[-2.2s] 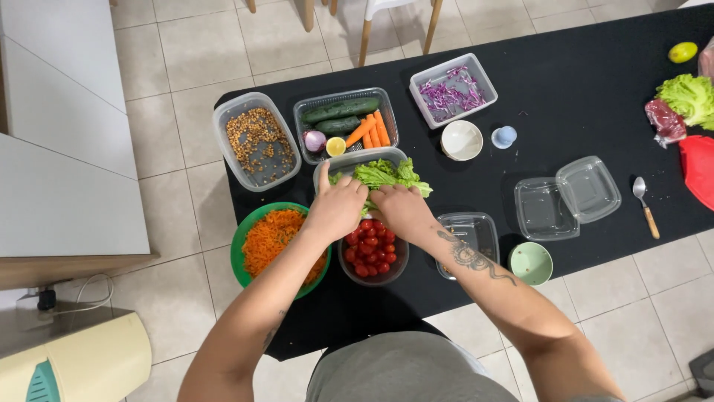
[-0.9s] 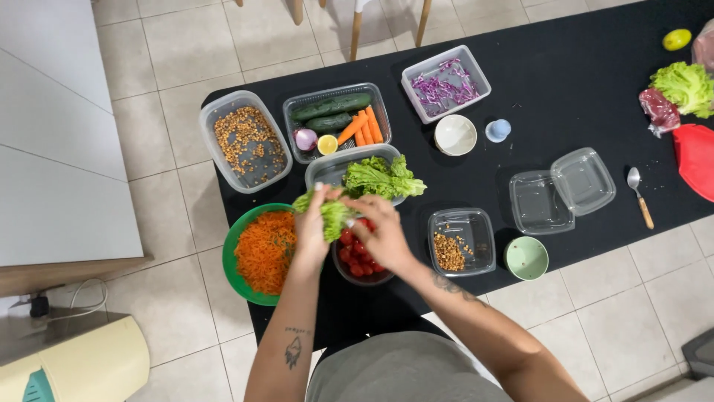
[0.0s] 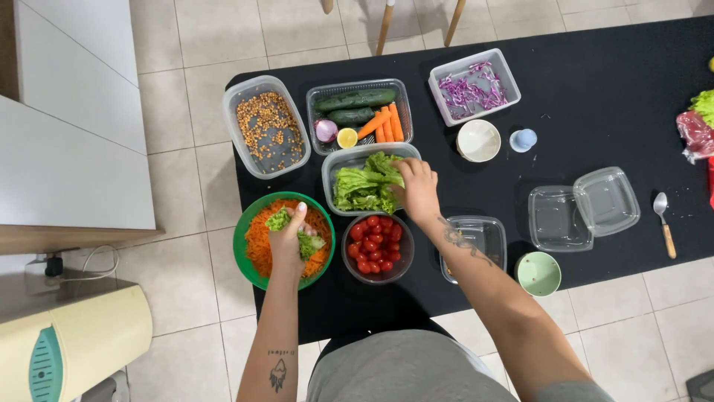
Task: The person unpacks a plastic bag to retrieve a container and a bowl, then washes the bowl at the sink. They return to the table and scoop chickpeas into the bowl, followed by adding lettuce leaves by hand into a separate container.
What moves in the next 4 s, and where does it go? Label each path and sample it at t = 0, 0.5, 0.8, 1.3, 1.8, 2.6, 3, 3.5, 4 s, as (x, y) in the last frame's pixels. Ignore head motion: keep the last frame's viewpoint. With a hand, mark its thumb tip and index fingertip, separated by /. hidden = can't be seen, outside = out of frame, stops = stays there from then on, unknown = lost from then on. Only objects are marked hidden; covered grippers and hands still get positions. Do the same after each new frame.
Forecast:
handful of green lettuce leaves: (296, 231) (312, 231) (336, 220) (338, 206) (307, 221) (281, 249) (306, 248) (404, 262) (435, 297)
left hand: (303, 204)/(300, 216) (297, 197)/(313, 209) (302, 190)/(338, 194) (351, 190)/(350, 189) (318, 194)/(317, 210) (296, 224)/(290, 239) (322, 222)/(319, 248) (417, 248)/(410, 238) (461, 293)/(448, 273)
right hand: (391, 189)/(391, 169) (377, 184)/(379, 181) (371, 189)/(372, 178) (356, 233)/(348, 223) (370, 219)/(361, 208) (387, 186)/(387, 182) (371, 230)/(372, 206) (415, 295)/(424, 280) (503, 281)/(501, 262)

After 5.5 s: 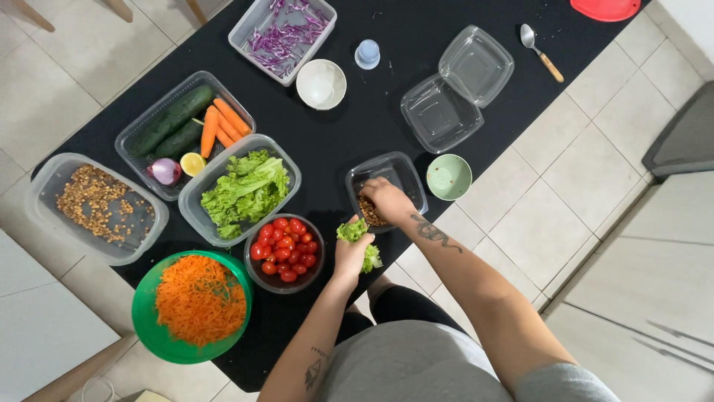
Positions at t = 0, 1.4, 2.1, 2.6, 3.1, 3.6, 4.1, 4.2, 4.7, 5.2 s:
handful of green lettuce leaves: (359, 242) (358, 246) (356, 245) (358, 246) (362, 248) (361, 249) (358, 257) (359, 257) (366, 255) (368, 255)
left hand: (374, 238)/(357, 218) (373, 238)/(358, 219) (370, 240)/(355, 223) (373, 239)/(359, 223) (376, 241)/(365, 228) (374, 243)/(360, 226) (373, 249)/(361, 234) (375, 252)/(361, 236) (381, 253)/(361, 233) (383, 252)/(364, 233)
right hand: (378, 203)/(365, 194) (375, 254)/(370, 219) (394, 211)/(381, 193) (404, 201)/(394, 197) (396, 206)/(387, 203) (398, 222)/(386, 209) (391, 238)/(384, 215) (400, 221)/(389, 205) (380, 202)/(364, 201) (383, 217)/(368, 208)

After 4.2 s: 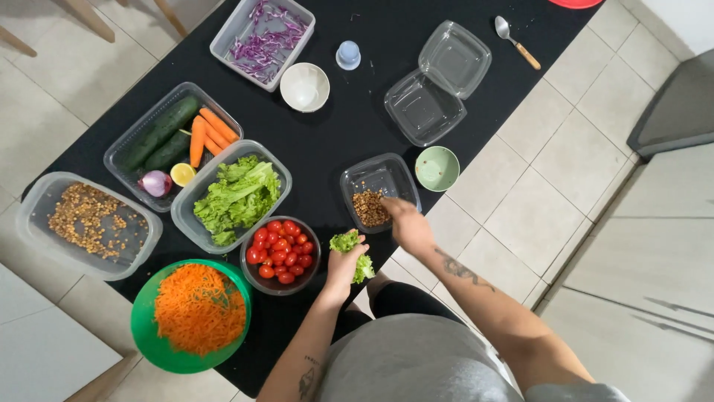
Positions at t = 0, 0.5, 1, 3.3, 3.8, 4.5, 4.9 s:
handful of green lettuce leaves: (353, 252) (359, 250) (361, 250) (245, 330) (290, 306) (433, 325) (339, 286)
left hand: (367, 245)/(353, 231) (373, 246)/(353, 229) (375, 245)/(355, 228) (258, 305)/(260, 315) (319, 293)/(304, 276) (456, 318)/(442, 319) (364, 267)/(358, 269)
right hand: (390, 214)/(379, 199) (369, 196)/(354, 196) (373, 211)/(358, 204) (447, 331)/(450, 323) (454, 336)/(450, 333) (504, 288)/(496, 291) (450, 174)/(452, 174)

